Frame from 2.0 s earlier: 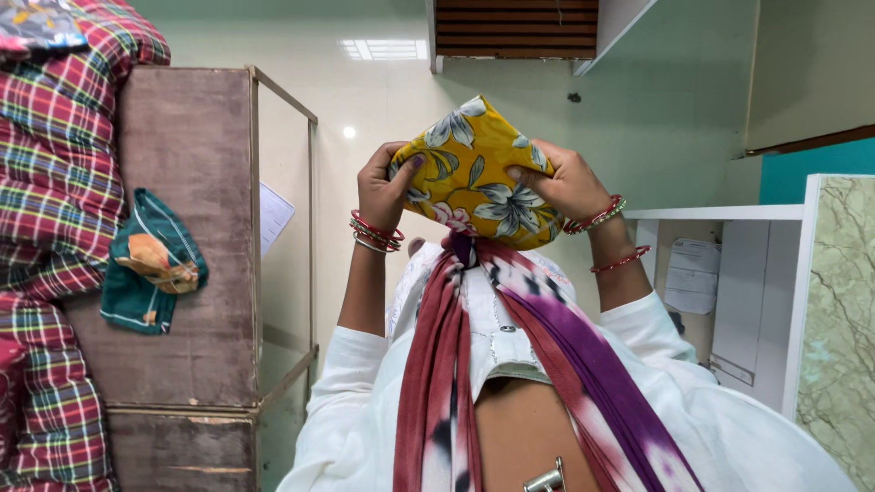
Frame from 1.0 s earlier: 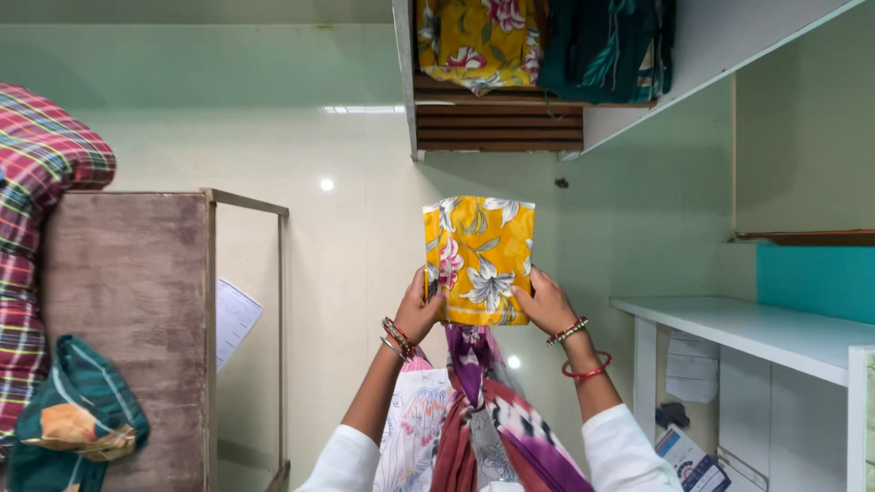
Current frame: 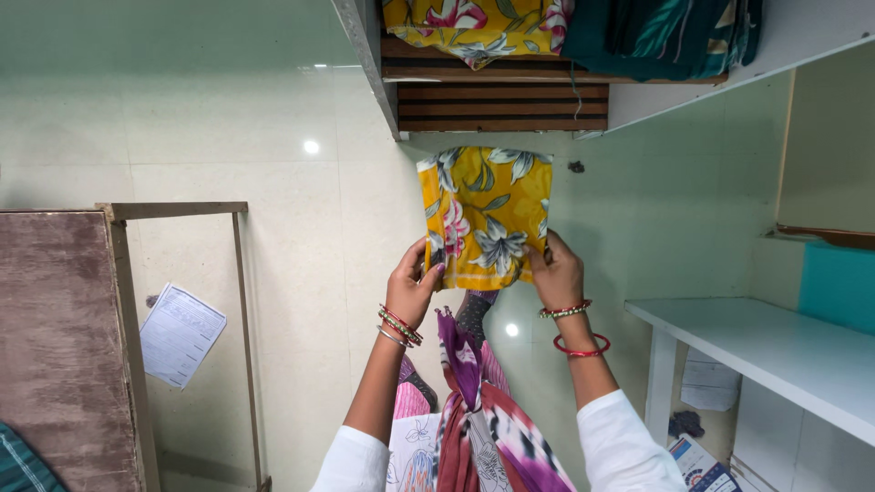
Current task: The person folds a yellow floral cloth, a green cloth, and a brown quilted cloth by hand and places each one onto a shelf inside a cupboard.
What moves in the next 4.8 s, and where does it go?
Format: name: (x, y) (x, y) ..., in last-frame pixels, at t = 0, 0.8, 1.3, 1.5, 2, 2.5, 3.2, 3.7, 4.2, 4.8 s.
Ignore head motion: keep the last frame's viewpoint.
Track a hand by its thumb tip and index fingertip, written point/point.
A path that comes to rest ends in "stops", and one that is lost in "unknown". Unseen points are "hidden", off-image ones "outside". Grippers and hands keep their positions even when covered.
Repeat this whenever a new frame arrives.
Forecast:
yellow floral cloth: (487, 216) outside outside outside outside outside hidden hidden hidden hidden
left hand: (441, 268)/(432, 237) (435, 60)/(389, 24) (451, 221)/(443, 195) (420, 328)/(421, 310) (352, 415)/(353, 395) outside outside outside outside outside
right hand: (528, 247)/(534, 229) (557, 27)/outside (488, 182)/(476, 164) (470, 297)/(457, 288) (393, 338)/(373, 326) outside outside outside outside outside

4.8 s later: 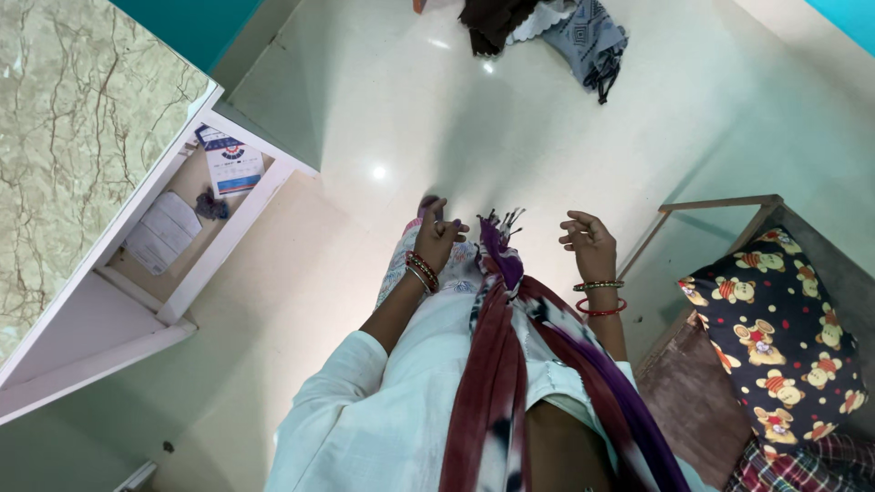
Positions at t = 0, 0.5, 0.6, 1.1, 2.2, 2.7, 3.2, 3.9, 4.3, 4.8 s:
brown quilted cloth: (495, 21) (495, 21) (495, 21) (495, 21) (495, 21) (495, 21) (495, 21) (506, 9) (504, 5) outside
left hand: (457, 220)/(445, 198) (449, 82)/(438, 65) (444, 57)/(431, 38) (466, 7)/outside outside outside outside outside outside outside
right hand: (572, 226)/(570, 214) (575, 108)/(572, 98) (570, 79)/(568, 69) outside outside outside outside outside outside outside

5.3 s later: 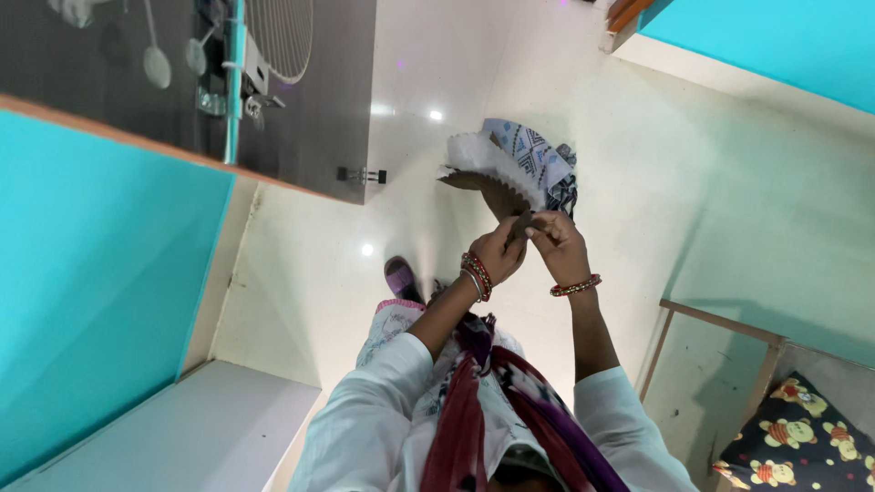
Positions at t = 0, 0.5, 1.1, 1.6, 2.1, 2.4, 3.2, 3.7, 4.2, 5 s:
brown quilted cloth: (498, 189) (461, 345) (447, 371) (519, 407) (568, 307) (634, 329) (523, 410) (532, 391) (518, 375) (558, 379)
left hand: (524, 242)/(521, 221) (481, 335)/(481, 324) (482, 392)/(468, 354) (607, 480)/(614, 465) unknown
right hand: (527, 232)/(531, 220) (486, 303)/(491, 293) (511, 382)/(516, 376) (575, 475)/(584, 463) (615, 421)/(617, 416) (793, 467)/(800, 470) (577, 452)/(576, 440) (587, 417)/(585, 407) (539, 429)/(554, 382) (733, 449)/(739, 440)

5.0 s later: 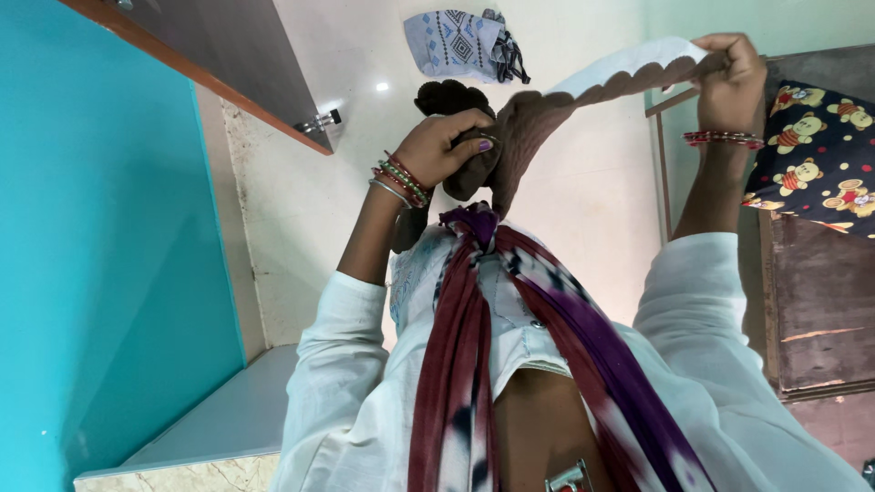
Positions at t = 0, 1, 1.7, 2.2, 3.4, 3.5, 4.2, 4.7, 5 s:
brown quilted cloth: (526, 126) (552, 106) (674, 164) (742, 241) (605, 374) (598, 423) outside outside outside
left hand: (487, 145)/(491, 128) (491, 171)/(484, 155) (531, 201)/(526, 174) (591, 197)/(602, 178) (735, 326)/(794, 336) (718, 435)/(772, 466) outside outside outside
right hand: (690, 66)/(685, 44) (624, 88)/(627, 89) (778, 184)/(797, 175) (839, 302)/(859, 291) (570, 464)/(584, 475) (564, 488)/outside outside outside outside

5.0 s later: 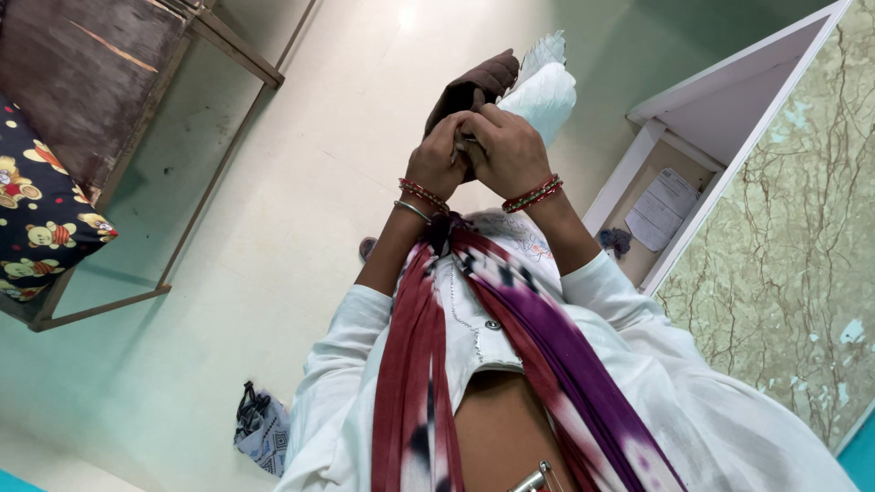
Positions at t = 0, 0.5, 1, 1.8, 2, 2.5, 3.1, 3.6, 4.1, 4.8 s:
brown quilted cloth: (495, 93) (470, 160) (446, 160) (456, 146) (434, 152) (470, 119) (442, 155) (469, 150) (464, 152) (475, 146)
left hand: (469, 148)/(470, 114) (452, 137)/(450, 111) (452, 161)/(442, 133) (436, 130)/(441, 118) (370, 109)/(373, 99) (431, 150)/(419, 120) (419, 92)/(422, 91) (468, 119)/(480, 115) (466, 115)/(467, 104) (459, 169)/(446, 138)
right hand: (470, 143)/(467, 124) (552, 139)/(557, 126) (502, 141)/(500, 130) (475, 150)/(474, 130) (488, 147)/(491, 143) (467, 159)/(455, 156) (489, 166)/(476, 159) (486, 114)/(488, 97) (470, 132)/(465, 102) (503, 131)/(512, 123)

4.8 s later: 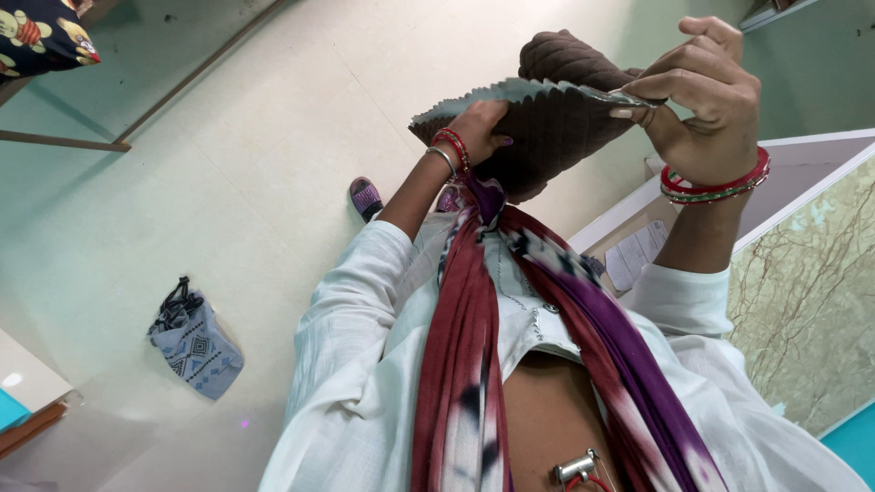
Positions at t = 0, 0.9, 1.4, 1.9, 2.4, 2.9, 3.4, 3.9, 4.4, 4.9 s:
brown quilted cloth: (550, 120) (634, 83) (570, 128) (591, 87) (612, 63) (603, 92) (524, 118) (402, 86) (327, 73) (324, 52)
left hand: (507, 141)/(508, 104) (518, 56)/(512, 44) (594, 68)/(578, 48) (512, 117)/(496, 99) (408, 147)/(404, 142) (403, 163)/(396, 161) (396, 154)/(391, 155) (361, 113)/(364, 124) (382, 98)/(382, 97) (335, 60)/(301, 21)
right hand: (615, 109)/(631, 103) (822, 38)/(832, 36) (591, 84)/(598, 60) (713, 43)/(702, 34) (845, 58)/(826, 64) (835, 41)/(826, 50) (633, 33)/(643, 24) (457, 80)/(464, 64) (372, 95)/(367, 81) (372, 14)/(363, 5)

